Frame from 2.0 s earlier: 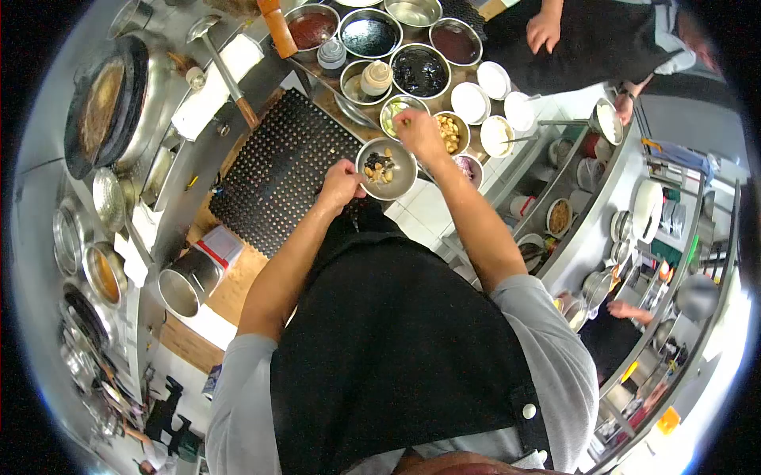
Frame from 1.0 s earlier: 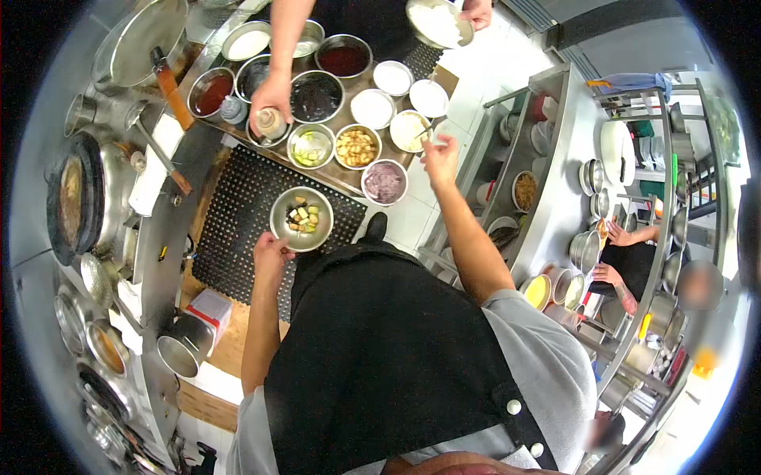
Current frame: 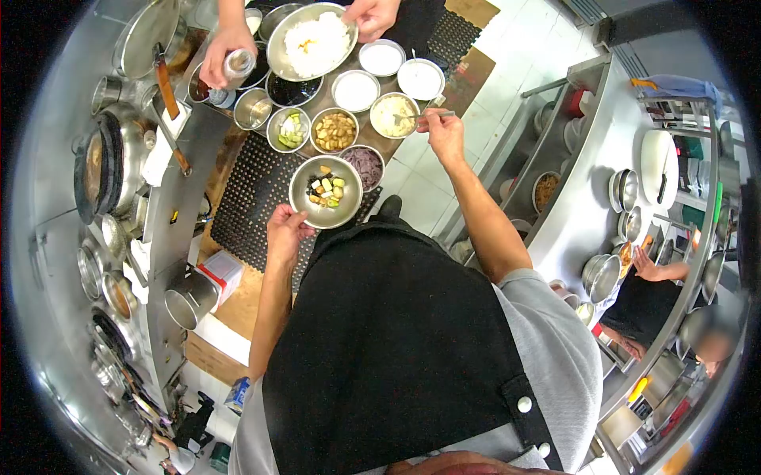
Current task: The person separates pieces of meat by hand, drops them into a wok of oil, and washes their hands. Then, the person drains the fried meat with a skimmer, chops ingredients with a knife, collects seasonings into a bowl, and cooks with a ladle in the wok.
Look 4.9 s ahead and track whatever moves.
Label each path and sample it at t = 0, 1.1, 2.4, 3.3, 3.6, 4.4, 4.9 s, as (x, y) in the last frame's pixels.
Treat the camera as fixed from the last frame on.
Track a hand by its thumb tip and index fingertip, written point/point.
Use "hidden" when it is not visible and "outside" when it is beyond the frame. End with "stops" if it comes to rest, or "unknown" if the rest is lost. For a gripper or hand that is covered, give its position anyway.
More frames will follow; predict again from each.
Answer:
small steel mixing bowl: (326, 191) (351, 164) (296, 161) (290, 188) (228, 196) (164, 167) (167, 168)
small metal spoon: (414, 116) (426, 76) (356, 87) (394, 122) (386, 117) hidden hidden
tan squeeze bottle: (251, 104) (251, 104) (251, 104) (251, 104) (251, 104) (206, 163) (218, 120)
left hand: (304, 207)/(299, 208) (326, 175)/(321, 178) (276, 176)/(271, 179) (274, 205)/(272, 208) (220, 217)/(219, 220) (160, 182)/(158, 185) (162, 188)/(161, 191)
right hand: (430, 108)/(424, 111) (442, 70)/(434, 75) (375, 80)/(372, 83) (384, 127)/(395, 125) (247, 124)/(261, 84) (192, 173)/(188, 154) (194, 139)/(193, 113)

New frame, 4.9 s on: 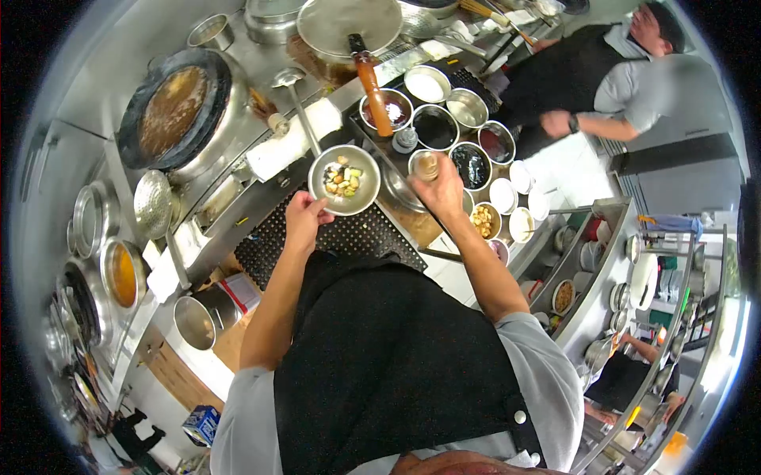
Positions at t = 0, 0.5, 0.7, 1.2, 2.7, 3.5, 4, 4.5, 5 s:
small steel mixing bowl: (345, 179) (313, 187) (292, 171) (304, 141) (324, 163) (345, 251) (482, 436) (477, 458) (477, 458)
gray-topped dark sauce bottle: (405, 141) (405, 141) (402, 142) (390, 154) (352, 193) (424, 241) hidden hidden hidden
left hand: (324, 196)/(318, 198) (292, 200)/(286, 203) (272, 183)/(265, 185) (283, 148)/(278, 147) (307, 167)/(299, 166) (321, 247)/(316, 244) (482, 422)/(482, 418) (516, 456)/(523, 449) outside
right hand: (412, 176)/(431, 154) (398, 154)/(426, 139) (388, 136)/(421, 132) (372, 149)/(401, 139) (341, 197)/(360, 175) (411, 258)/(433, 247) (429, 465)/(428, 469) (414, 467)/(417, 471) (418, 465)/(417, 467)

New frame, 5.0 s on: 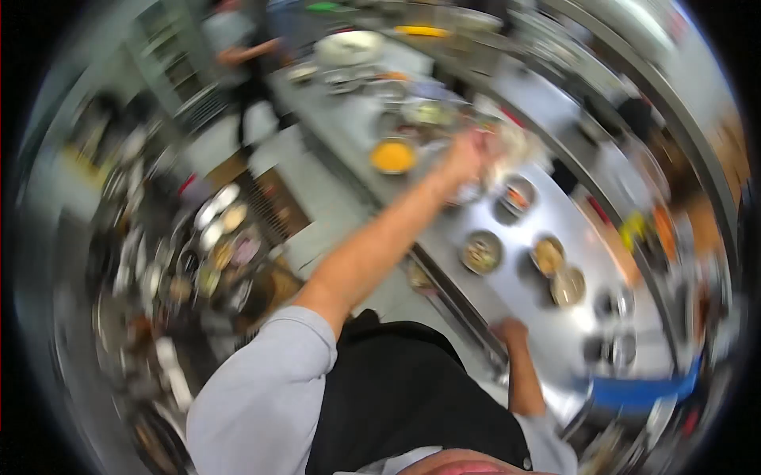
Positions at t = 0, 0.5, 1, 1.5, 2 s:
white cloth: (511, 147) (212, 418) outside (209, 471) outside
long steel ladle: (166, 366) (166, 366) (160, 370) (122, 402) (135, 428)
left hand: (500, 157)/(492, 147) (205, 418)/(205, 409) outside (198, 470)/(200, 466) outside
right hand: (485, 330)/(497, 329) (324, 318)/(321, 306) (185, 371)/(176, 355) (135, 399)/(135, 394) (137, 424)/(140, 423)

